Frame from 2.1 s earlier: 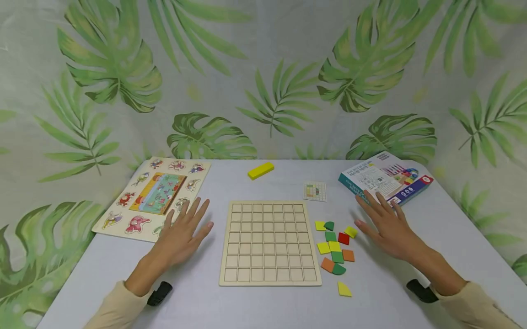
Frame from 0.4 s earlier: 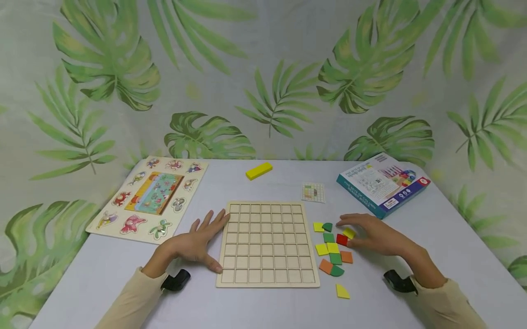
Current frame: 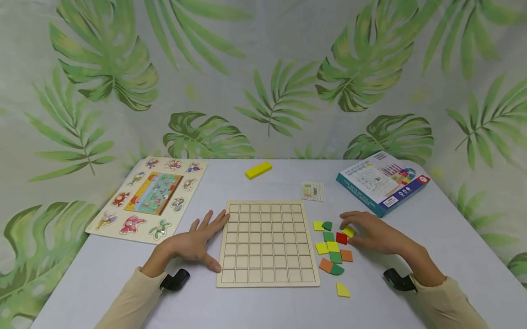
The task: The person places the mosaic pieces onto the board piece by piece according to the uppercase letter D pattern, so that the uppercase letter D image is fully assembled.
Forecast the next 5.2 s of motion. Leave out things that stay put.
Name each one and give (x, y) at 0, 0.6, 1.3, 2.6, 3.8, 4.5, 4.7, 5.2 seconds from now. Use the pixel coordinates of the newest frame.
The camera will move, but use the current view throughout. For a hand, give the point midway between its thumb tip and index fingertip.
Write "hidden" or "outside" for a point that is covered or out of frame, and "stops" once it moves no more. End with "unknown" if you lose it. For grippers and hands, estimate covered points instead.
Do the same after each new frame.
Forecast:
yellow square tile: (348, 232) (350, 230) (346, 228) (285, 212) (267, 216) stops
right hand: (346, 235) (346, 233) (345, 230) (284, 214) (268, 220) stops

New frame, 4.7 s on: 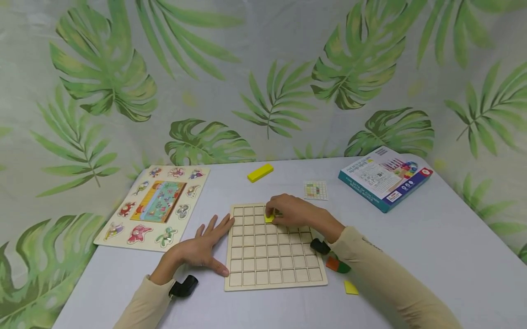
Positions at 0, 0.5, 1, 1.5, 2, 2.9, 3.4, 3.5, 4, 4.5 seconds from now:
green square tile: (333, 234) (333, 234) (333, 234) (333, 234) (333, 234) (333, 234) (333, 235) (333, 235) (328, 232) (313, 225)
right hand: (273, 221) (274, 220) (285, 216) (304, 220) (332, 232) (335, 234) (335, 236) (335, 236) (330, 229) (316, 220)

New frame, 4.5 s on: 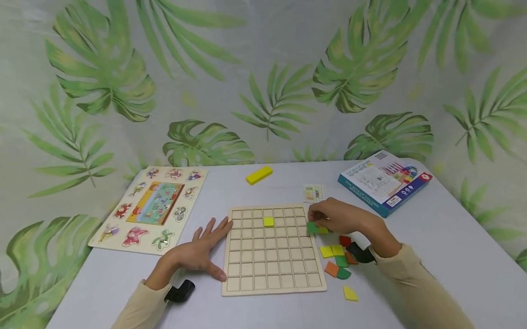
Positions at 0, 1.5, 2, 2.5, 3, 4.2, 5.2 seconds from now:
green square tile: (313, 228) (262, 215) (258, 221) stops
right hand: (316, 224) (268, 212) (264, 217) (265, 220) (264, 220) (314, 245) (342, 260)

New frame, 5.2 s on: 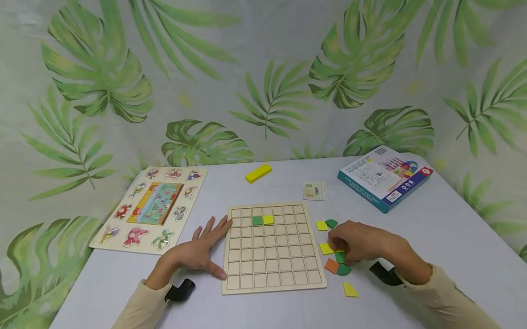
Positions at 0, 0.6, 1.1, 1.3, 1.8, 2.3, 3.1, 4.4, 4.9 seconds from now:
green square tile: (340, 258) (336, 247) (340, 250) (339, 249) (330, 242) (305, 230) (264, 221) (246, 221) (246, 221)
right hand: (342, 257) (339, 248) (342, 252) (341, 252) (330, 243) (306, 232) (267, 223) (249, 223) (249, 222)

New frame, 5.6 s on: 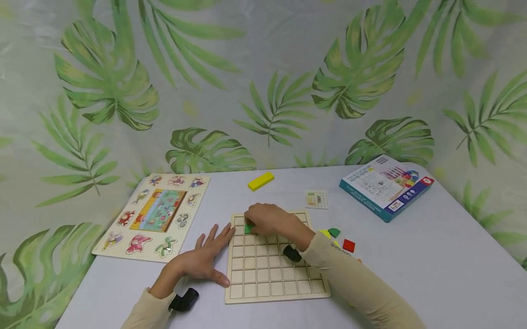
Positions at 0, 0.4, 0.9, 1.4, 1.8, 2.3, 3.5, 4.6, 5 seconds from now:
yellow square tile: (325, 233) (325, 233) (325, 233) (325, 233) (325, 233) (323, 234) (319, 230) (276, 233) (265, 234)
right hand: (254, 229) (256, 227) (289, 231) (315, 234) (322, 236) (325, 237) (319, 233) (278, 235) (265, 236)

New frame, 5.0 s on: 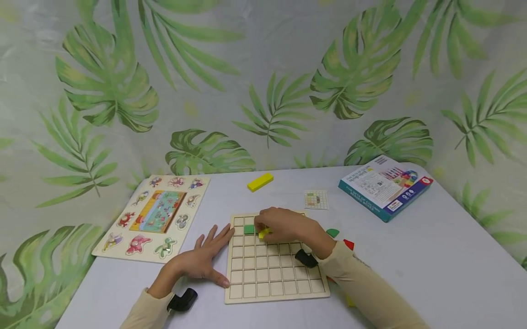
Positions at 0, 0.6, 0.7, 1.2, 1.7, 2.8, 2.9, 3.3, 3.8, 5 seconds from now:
yellow square tile: (264, 234) (249, 240) stops
yellow square tile: (333, 246) (333, 246) (333, 246) (333, 246) (333, 246) (333, 246) (333, 246) (331, 245) (331, 245) (296, 239)
right hand: (264, 236) (252, 241) (252, 241) (254, 244) (272, 244) (328, 244) (330, 244) (333, 246) (334, 246) (299, 237)

